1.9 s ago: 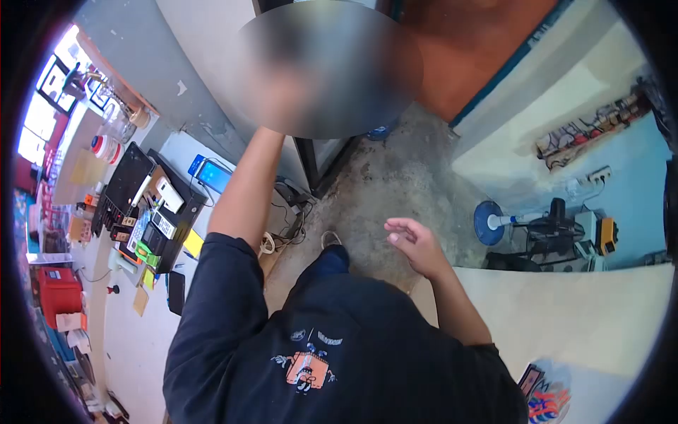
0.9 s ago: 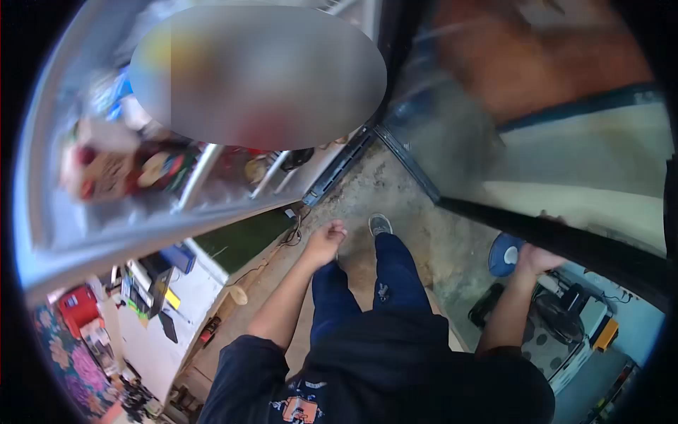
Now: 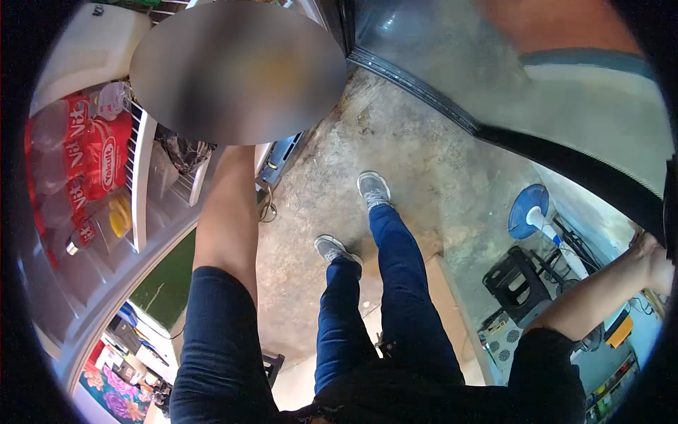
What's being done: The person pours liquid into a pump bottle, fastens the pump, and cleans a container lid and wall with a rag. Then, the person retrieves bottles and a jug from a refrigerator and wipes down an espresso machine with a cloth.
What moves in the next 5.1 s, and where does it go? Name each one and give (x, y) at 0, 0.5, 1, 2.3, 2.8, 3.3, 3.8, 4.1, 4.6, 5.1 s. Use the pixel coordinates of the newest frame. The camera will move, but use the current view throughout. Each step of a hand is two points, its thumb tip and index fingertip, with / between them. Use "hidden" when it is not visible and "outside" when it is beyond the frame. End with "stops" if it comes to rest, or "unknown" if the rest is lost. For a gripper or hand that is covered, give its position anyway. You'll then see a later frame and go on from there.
black-framed glass refrigerator door: (514, 90) (590, 77) hidden hidden hidden hidden hidden hidden hidden hidden
white plastic jug with yellow label: hidden (294, 235) (293, 413) (258, 420) outside outside outside outside outside outside
left hand: (256, 83)/(246, 87) (279, 241)/(277, 232) (297, 423)/(290, 408) outside/(260, 420) outside outside outside outside outside outside

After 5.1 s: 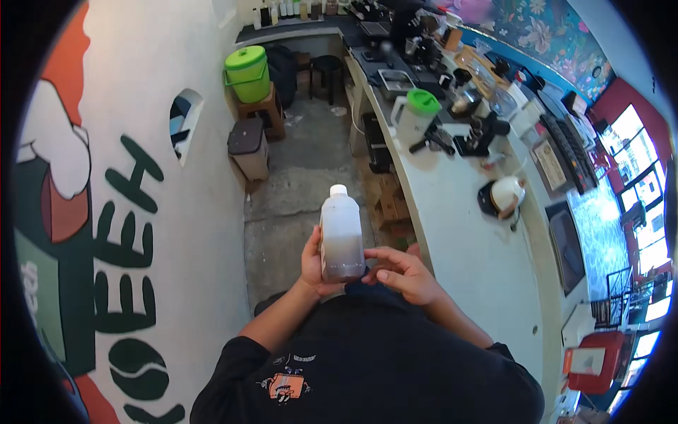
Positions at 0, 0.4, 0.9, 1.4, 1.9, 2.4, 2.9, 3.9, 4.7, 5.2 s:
white plastic jug with yellow label: (341, 237) (303, 84) (275, 37) (307, 13) (293, 1) (267, 10) (265, 14) hidden (272, 13) (272, 13)
left hand: (314, 227)/(351, 226) (287, 119)/(302, 123) (277, 62)/(277, 66) (307, 32)/(307, 29) (291, 19)/(282, 19) (266, 21)/(258, 24) (264, 25)/(255, 28) (367, 26)/(372, 25) (366, 32)/(374, 31) (365, 33)/(374, 31)
right hand: (379, 272)/(363, 252) (322, 128)/(323, 125) (286, 65)/(290, 66) (311, 38)/(318, 38) (321, 26)/(324, 25) (328, 21)/(333, 23) (335, 22)/(341, 26) (406, 53)/(413, 59) (407, 56)/(418, 63) (407, 56)/(419, 62)

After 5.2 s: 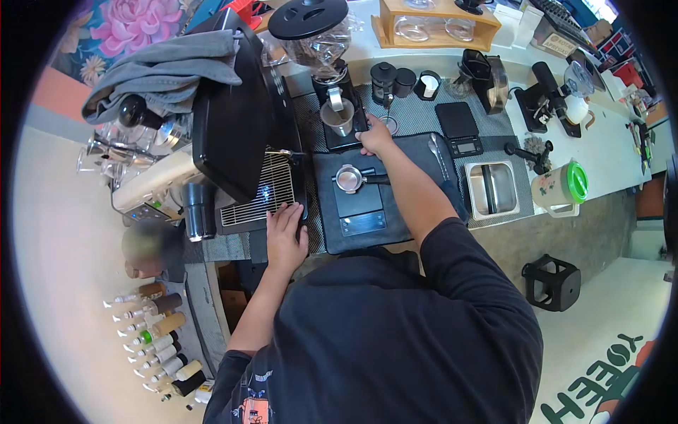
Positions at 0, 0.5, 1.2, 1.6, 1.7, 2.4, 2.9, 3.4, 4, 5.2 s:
dark blue cleaning cloth: (453, 198) (453, 198) (453, 198) (453, 198) (453, 198) (453, 198) (453, 198) (453, 198) (458, 206) (257, 211)
left hand: (303, 229)/(302, 207) (302, 231)/(300, 208) (303, 231)/(298, 209) (302, 229)/(297, 209) (301, 229)/(296, 209) (301, 229)/(295, 210) (302, 231)/(293, 210) (299, 276)/(294, 245) (229, 229)/(221, 218) (234, 238)/(220, 219)
right hand: (357, 135)/(367, 114) (356, 137)/(366, 118) (361, 136)/(370, 119) (337, 138)/(356, 111) (332, 134)/(353, 110) (335, 136)/(348, 111) (358, 154)/(356, 155) (285, 205)/(256, 219) (396, 213)/(404, 199) (237, 239)/(222, 220)

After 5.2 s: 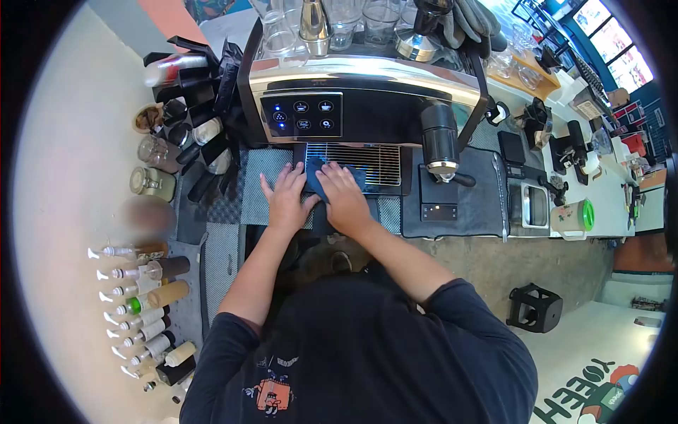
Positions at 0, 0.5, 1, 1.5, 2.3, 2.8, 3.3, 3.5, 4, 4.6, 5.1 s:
dark blue cleaning cloth: (335, 178) (350, 177) (405, 205) (354, 164) (336, 148) (320, 131) (316, 140) (383, 165) (445, 134) (349, 183) (329, 175)
left hand: (317, 198)/(308, 172) (320, 197)/(308, 169) (316, 197)/(305, 170) (309, 185)/(292, 156) (284, 174)/(254, 140) (277, 182)/(254, 144) (273, 179)/(259, 156) (268, 188)/(257, 164) (299, 172)/(248, 137) (307, 196)/(292, 173) (294, 206)/(284, 194)
right hand: (332, 198)/(324, 172) (343, 191)/(338, 163) (420, 216)/(402, 204) (352, 190)/(366, 149) (342, 174)/(353, 119) (330, 163)/(314, 104) (301, 167)/(278, 146) (385, 179)/(372, 155) (444, 152)/(439, 137) (384, 171)/(381, 156) (326, 192)/(324, 177)

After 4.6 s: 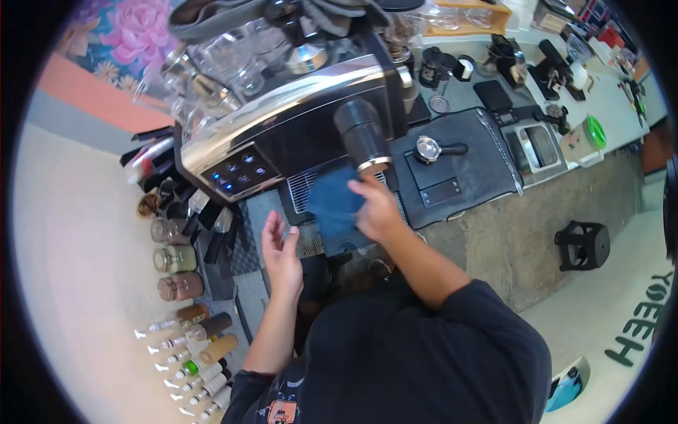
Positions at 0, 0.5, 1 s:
dark blue cleaning cloth: (335, 200) (314, 200) (300, 202)
left hand: (293, 230)/(275, 213) (294, 240)/(284, 231) (292, 252)/(280, 242)
right hand: (353, 181)/(346, 166) (315, 218)/(308, 204) (283, 223)/(278, 215)

